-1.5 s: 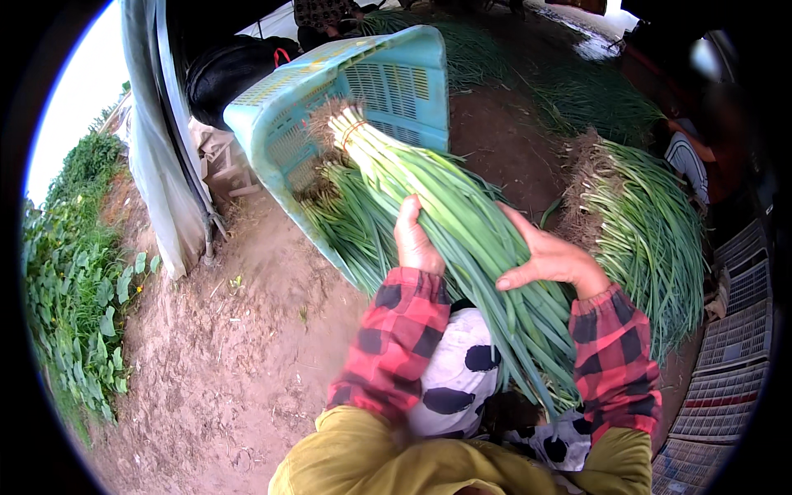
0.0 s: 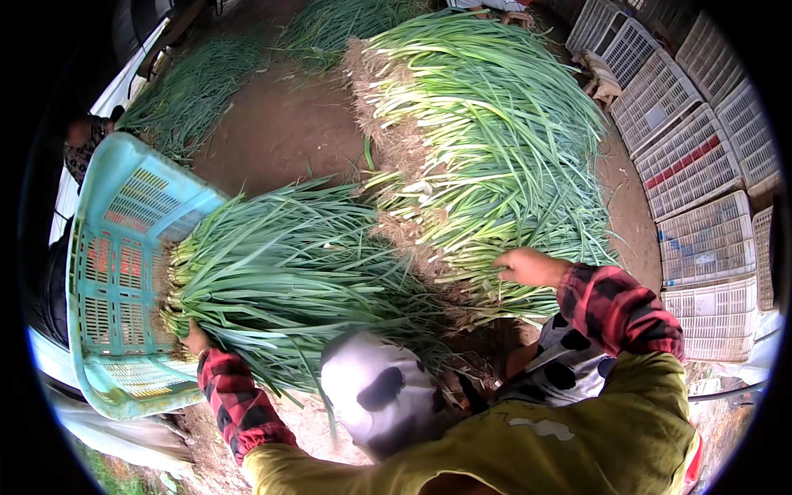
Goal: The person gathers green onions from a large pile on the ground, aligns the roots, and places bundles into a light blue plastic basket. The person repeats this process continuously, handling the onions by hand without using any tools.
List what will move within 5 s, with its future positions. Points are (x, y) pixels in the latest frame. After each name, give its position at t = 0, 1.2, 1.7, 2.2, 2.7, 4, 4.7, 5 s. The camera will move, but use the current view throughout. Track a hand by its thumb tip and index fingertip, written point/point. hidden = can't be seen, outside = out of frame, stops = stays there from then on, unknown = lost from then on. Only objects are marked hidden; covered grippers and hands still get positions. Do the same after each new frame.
loose bunch of green onions: hidden hidden hidden (387, 282) (379, 254) (360, 237) (387, 231) (401, 242)
left hand: (189, 313)/(187, 328) (400, 256)/(372, 221) (460, 275)/(440, 280) (390, 229)/(398, 235) (380, 219)/(381, 208) (353, 214)/(375, 224) (382, 204)/(399, 215) (397, 204)/(414, 214)
right hand: (496, 278)/(492, 266) (498, 262)/(494, 260) (496, 262)/(496, 258) (474, 292)/(469, 277) (442, 243)/(436, 231) (485, 113)/(472, 61) (531, 176)/(515, 145) (516, 188)/(514, 146)

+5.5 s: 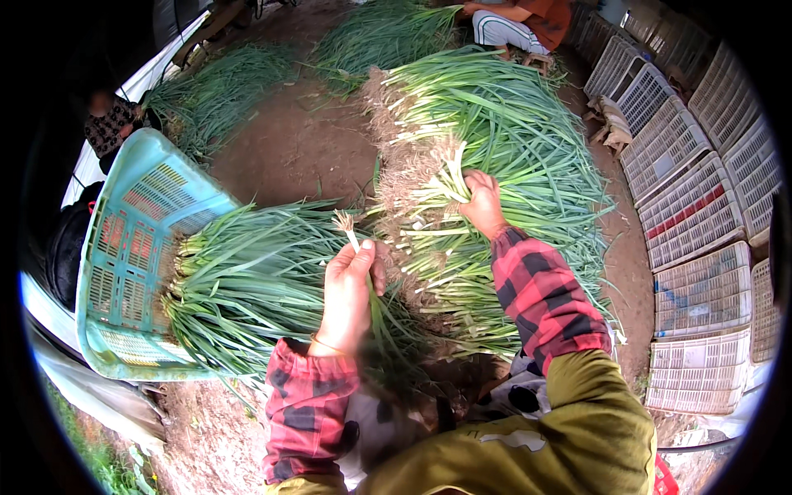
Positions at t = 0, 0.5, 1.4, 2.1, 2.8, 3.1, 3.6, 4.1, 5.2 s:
loose bunch of green onions: (371, 287) (425, 284) (464, 268) (466, 297) (376, 379) (365, 335) (379, 319) (375, 323) (450, 344)
left hand: (371, 241)/(386, 250) (442, 244)/(437, 211) (472, 254)/(469, 223) (497, 297)/(494, 262) (304, 301)/(320, 310) (350, 278)/(348, 292) (372, 263)/(366, 272) (373, 265)/(368, 269) (461, 306)/(456, 263)
right hand: (455, 202)/(458, 180) (507, 228)/(497, 204) (471, 249)/(464, 224) (528, 259)/(496, 215) (424, 356)/(424, 360) (427, 228)/(437, 191) (447, 212)/(451, 196) (452, 230)/(449, 212) (448, 294)/(435, 223)

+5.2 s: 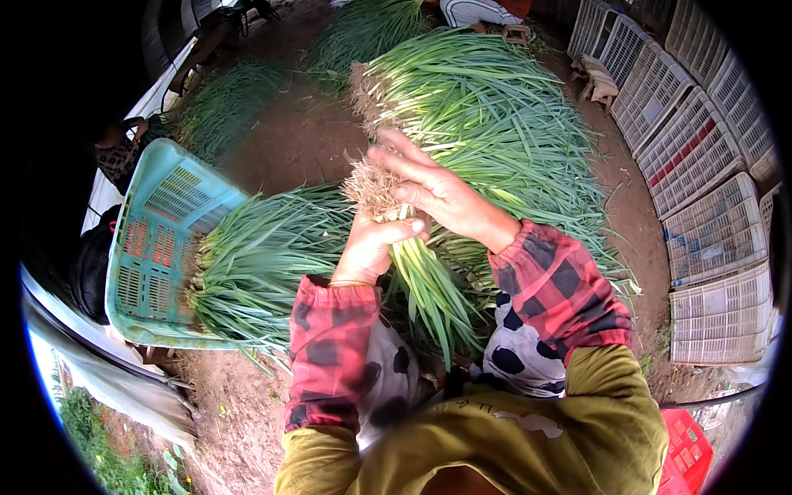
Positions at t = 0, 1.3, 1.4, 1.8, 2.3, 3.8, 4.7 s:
loose bunch of green onions: (411, 257) (351, 240) (355, 240) (366, 244) (361, 249) (355, 242) (351, 254)
left hand: (415, 221)/(411, 190) (347, 202)/(330, 190) (351, 199)/(333, 186) (354, 203)/(346, 188) (342, 210)/(329, 188) (336, 203)/(328, 198) (326, 217)/(318, 203)
right hand: (394, 204)/(380, 155) (413, 164)/(413, 166) (403, 177)/(403, 183) (394, 181)/(387, 163) (350, 227)/(334, 192) (432, 156)/(428, 150) (396, 221)/(405, 230)

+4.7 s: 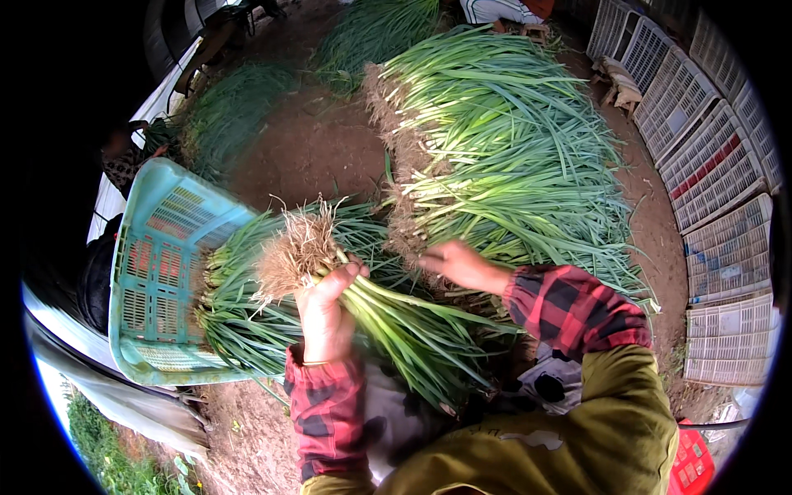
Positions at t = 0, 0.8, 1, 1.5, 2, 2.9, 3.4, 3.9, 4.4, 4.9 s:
loose bunch of green onions: (377, 309) (360, 296) (364, 294) (375, 283) (389, 290) (395, 299) (390, 324) (368, 307) (387, 315) (388, 310)
left hand: (347, 268)/(336, 248) (335, 254)/(316, 243) (343, 253)/(324, 239) (354, 243)/(333, 227) (351, 250)/(343, 227) (365, 266)/(338, 238) (372, 286)/(365, 248) (337, 266)/(336, 243) (354, 261)/(339, 245) (359, 278)/(349, 245)
right hand: (422, 255)/(431, 263) (394, 245)/(392, 237) (448, 216)/(451, 208) (423, 205)/(410, 180) (391, 270)/(380, 239) (382, 306)/(390, 249) (387, 314)/(379, 307) (407, 230)/(404, 212) (384, 309)/(379, 249) (378, 309)/(370, 290)

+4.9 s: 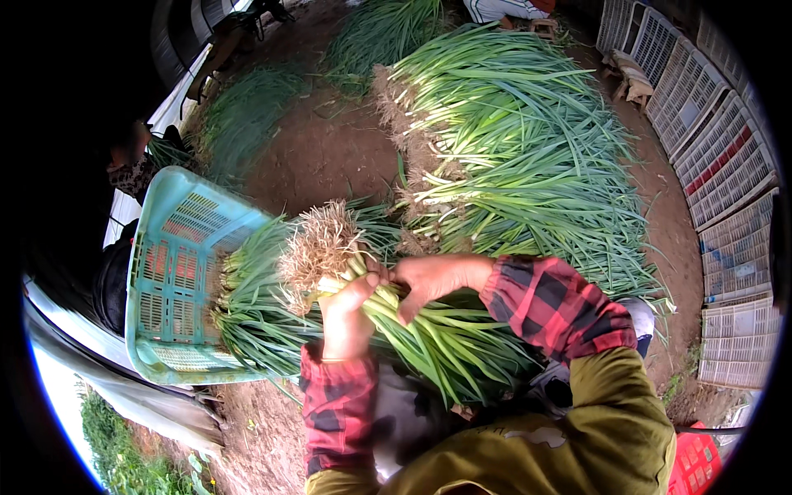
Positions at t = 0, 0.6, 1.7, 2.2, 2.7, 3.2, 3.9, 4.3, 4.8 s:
loose bunch of green onions: (398, 312) (389, 300) (377, 311) (394, 326) (373, 384) (349, 354) (362, 339) (372, 343) (367, 312)
left hand: (368, 281)/(359, 248) (367, 260)/(354, 239) (338, 274)/(331, 242) (357, 288)/(342, 256) (310, 383)/(299, 303) (307, 338)/(307, 283) (331, 311)/(318, 267) (339, 313)/(323, 273) (353, 291)/(340, 264)
right hand: (389, 311)/(382, 292) (456, 186)/(446, 161) (364, 277)/(341, 228) (376, 329)/(368, 257) (405, 331)/(401, 348) (460, 286)/(467, 271) (362, 309)/(341, 267) (383, 286)/(372, 256) (462, 195)/(461, 186)

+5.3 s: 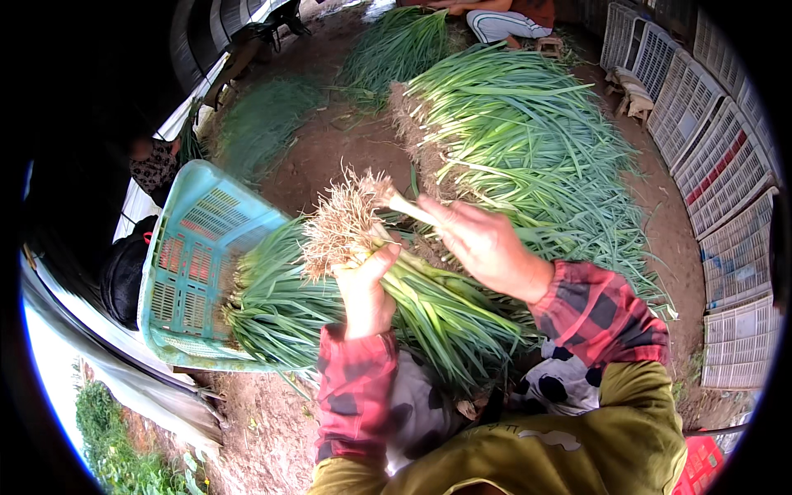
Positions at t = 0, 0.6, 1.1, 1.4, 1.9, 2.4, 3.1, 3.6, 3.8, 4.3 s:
loose bunch of green onions: (408, 285) (405, 305) (422, 310) (399, 300) (395, 286) (411, 288) (413, 309) (364, 340) (361, 339) (349, 336)
left hand: (390, 250)/(371, 223) (378, 271)/(361, 236) (403, 314)/(403, 234) (379, 280)/(371, 246) (380, 263)/(370, 238) (382, 259)/(376, 234) (388, 284)/(381, 240) (321, 330)/(313, 283) (330, 342)/(324, 297) (331, 325)/(331, 296)
right hand: (439, 233)/(423, 198) (399, 302)/(389, 239) (425, 345)/(393, 314) (411, 262)/(411, 259) (465, 214)/(465, 208) (413, 227)/(401, 202) (396, 275)/(403, 270) (442, 301)/(445, 307) (448, 288)/(449, 284) (414, 278)/(418, 275)

